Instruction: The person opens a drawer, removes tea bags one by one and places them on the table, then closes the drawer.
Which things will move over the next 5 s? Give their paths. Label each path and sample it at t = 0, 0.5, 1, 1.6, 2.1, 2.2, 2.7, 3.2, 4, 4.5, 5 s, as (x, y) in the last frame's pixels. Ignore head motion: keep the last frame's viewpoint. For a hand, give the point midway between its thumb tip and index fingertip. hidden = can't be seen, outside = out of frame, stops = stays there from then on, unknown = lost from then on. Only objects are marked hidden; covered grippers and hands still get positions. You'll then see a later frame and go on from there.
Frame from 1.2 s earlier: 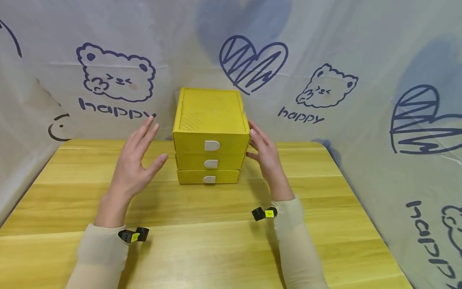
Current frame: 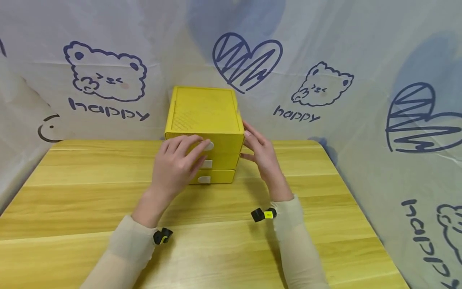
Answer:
yellow plastic drawer with white handle: (205, 144) (205, 143) (204, 143) (205, 144) (204, 146) (204, 147) (205, 148) (205, 152) (205, 159) (206, 161) (206, 163)
left hand: (206, 148) (209, 146) (208, 145) (208, 146) (209, 149) (209, 150) (208, 154) (208, 162) (208, 176) (209, 180) (211, 181)

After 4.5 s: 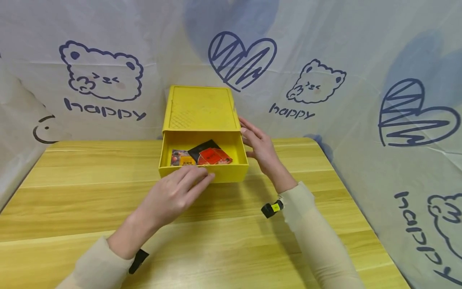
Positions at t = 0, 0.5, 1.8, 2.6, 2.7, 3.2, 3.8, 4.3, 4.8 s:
left hand: (206, 176) (209, 177) (217, 156) (216, 161) (216, 161) (216, 160) (217, 157) (214, 154) (214, 154)

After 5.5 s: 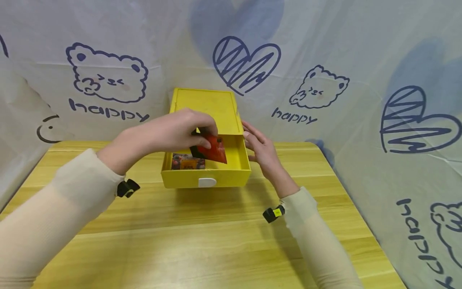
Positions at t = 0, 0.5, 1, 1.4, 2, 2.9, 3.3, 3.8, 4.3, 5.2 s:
red and black tea bag: (209, 148) (204, 139) (193, 135) (171, 132) (133, 134) (119, 142) (121, 144) (124, 150) (124, 154) (124, 157)
left hand: (211, 145) (202, 135) (186, 128) (165, 126) (129, 129) (116, 136) (118, 140) (123, 144) (124, 149) unknown

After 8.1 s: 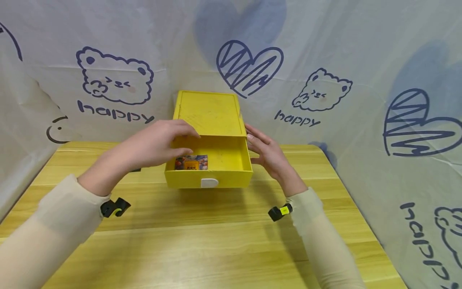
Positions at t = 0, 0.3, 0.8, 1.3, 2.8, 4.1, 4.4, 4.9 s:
dark tea bag with orange label: (191, 164) (191, 164) (194, 164) (195, 163) (194, 161) (190, 145) (183, 137) (164, 131)
left hand: (196, 148) (199, 157) (196, 163) (197, 163) (202, 159) (189, 133) (182, 124) (165, 116)

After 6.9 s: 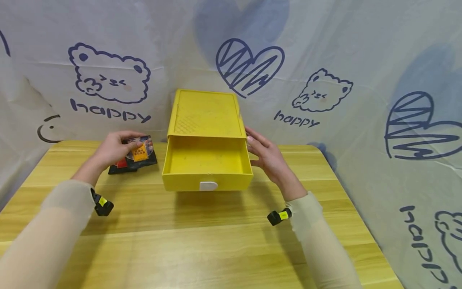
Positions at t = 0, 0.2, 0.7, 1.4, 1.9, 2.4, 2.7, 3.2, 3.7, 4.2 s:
dark tea bag with orange label: (141, 153) (145, 155) (153, 158) stops
left hand: (147, 140) (153, 143) (162, 148) (160, 148) (159, 151) (159, 151) (159, 149) (159, 136) (155, 126) (166, 135)

